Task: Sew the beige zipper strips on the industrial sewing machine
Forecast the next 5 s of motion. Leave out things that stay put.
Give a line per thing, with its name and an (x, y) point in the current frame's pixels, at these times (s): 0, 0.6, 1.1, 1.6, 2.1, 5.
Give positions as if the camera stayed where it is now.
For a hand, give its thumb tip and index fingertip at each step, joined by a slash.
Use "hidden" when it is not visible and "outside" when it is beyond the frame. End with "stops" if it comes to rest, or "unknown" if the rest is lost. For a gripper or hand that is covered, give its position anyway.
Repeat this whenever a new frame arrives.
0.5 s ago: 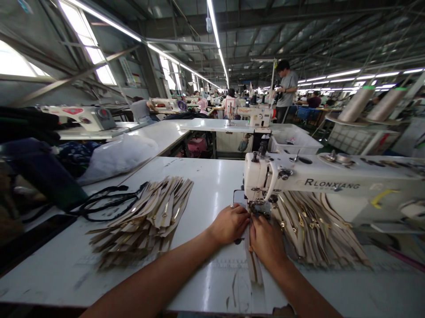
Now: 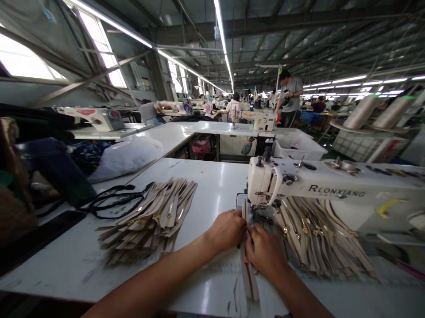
beige zipper strip: (248, 249) (208, 227) (139, 216) hidden hidden hidden
left hand: (244, 227)/(244, 230) (208, 211)/(213, 211) (157, 201)/(148, 205) unknown

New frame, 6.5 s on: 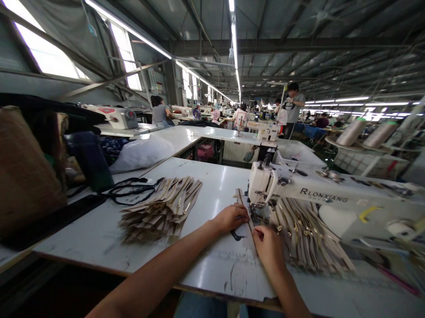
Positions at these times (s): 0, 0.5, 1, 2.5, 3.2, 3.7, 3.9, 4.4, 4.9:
beige zipper strip: (249, 226) (250, 228) (250, 228) (250, 216) stops
left hand: (249, 220)/(250, 222) (250, 220)/(252, 223) (249, 219)/(252, 220) (250, 209)/(250, 213) (249, 209)/(251, 213) (250, 228)/(255, 222) (250, 229)/(256, 227) (251, 229)/(256, 230) (249, 232)/(256, 234)
right hand: (257, 231)/(253, 230) (259, 234)/(253, 230) (259, 237)/(252, 235) (256, 229)/(251, 225) (255, 229)/(251, 226) (258, 232)/(254, 229) (257, 234)/(254, 233) (257, 235)/(254, 237) (258, 237)/(255, 241)

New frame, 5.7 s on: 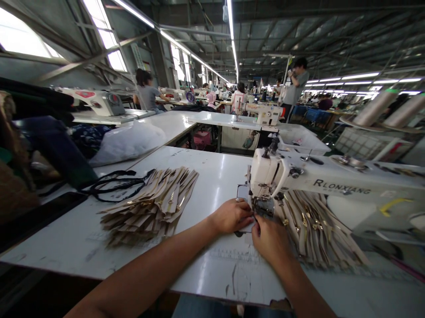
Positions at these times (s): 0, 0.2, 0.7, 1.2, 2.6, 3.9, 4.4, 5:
beige zipper strip: (252, 205) (253, 205) (251, 198) (249, 198) (259, 260) (261, 264) stops
left hand: (253, 220)/(254, 219) (252, 218)/(254, 213) (251, 215)/(254, 208) (247, 213)/(251, 198) (256, 215)/(250, 215) (255, 219)/(260, 218) (254, 215)/(257, 217) (254, 217)/(256, 216)

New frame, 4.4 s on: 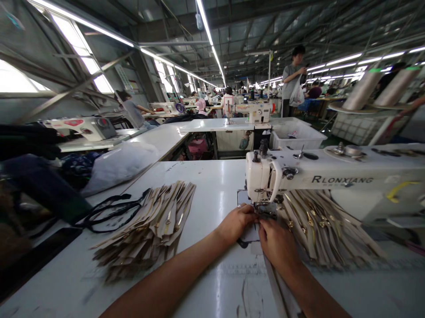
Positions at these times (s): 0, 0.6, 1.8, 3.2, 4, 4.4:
beige zipper strip: (272, 274) (273, 274) (274, 284) (261, 247) (248, 246) (238, 242)
left hand: (257, 221)/(261, 222) (257, 224)/(260, 221) (257, 227)/(265, 226) (254, 223)/(258, 224) (245, 225)/(248, 229) (233, 229)/(240, 223)
right hand: (263, 226)/(258, 223) (263, 224)/(258, 220) (272, 249)/(264, 241) (261, 224)/(257, 218) (254, 230)/(248, 222) (258, 230)/(251, 221)

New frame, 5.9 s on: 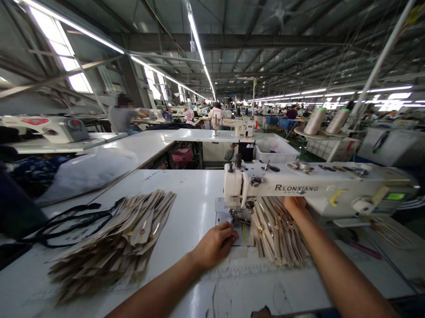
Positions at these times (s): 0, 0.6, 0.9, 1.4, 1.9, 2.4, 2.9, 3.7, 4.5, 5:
beige zipper strip: hidden (320, 241) (241, 269) (215, 234) (217, 227) (216, 226) (212, 219) (211, 231) (220, 229) (224, 229)
left hand: (234, 238)/(240, 241) (239, 243)/(245, 241) (229, 232)/(245, 264) (215, 214)/(219, 212) (221, 215)/(221, 225) (215, 219)/(223, 219) (225, 222)/(222, 220) (212, 210)/(210, 212) (204, 206)/(205, 208) (223, 229)/(227, 230)
right hand: (285, 194)/(283, 185) (315, 246)/(305, 238) (237, 234)/(242, 246) (224, 229)/(215, 252) (221, 238)/(219, 235) (218, 239)/(224, 252) (221, 233)/(222, 239) (213, 249)/(219, 263) (226, 240)/(223, 241) (233, 239)/(229, 237)

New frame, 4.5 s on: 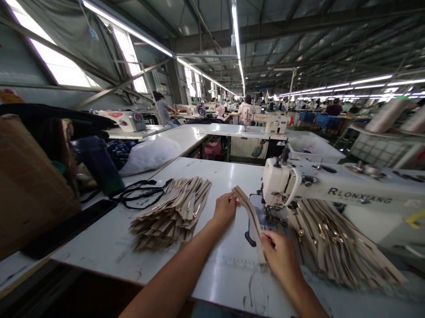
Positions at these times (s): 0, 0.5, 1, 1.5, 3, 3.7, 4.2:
beige zipper strip: (254, 221) (258, 222) (261, 226) (261, 222) (264, 223) (263, 220) (262, 220)
left hand: (239, 196)/(240, 199) (258, 222)/(262, 224) (259, 222)/(263, 223) (259, 217)/(262, 217) (265, 210)/(261, 216) (262, 214)/(266, 215) (260, 215)/(265, 214)
right hand: (261, 233)/(257, 233) (268, 233)/(263, 231) (271, 238)/(264, 230) (271, 236)/(262, 233) (273, 235)/(266, 230) unknown

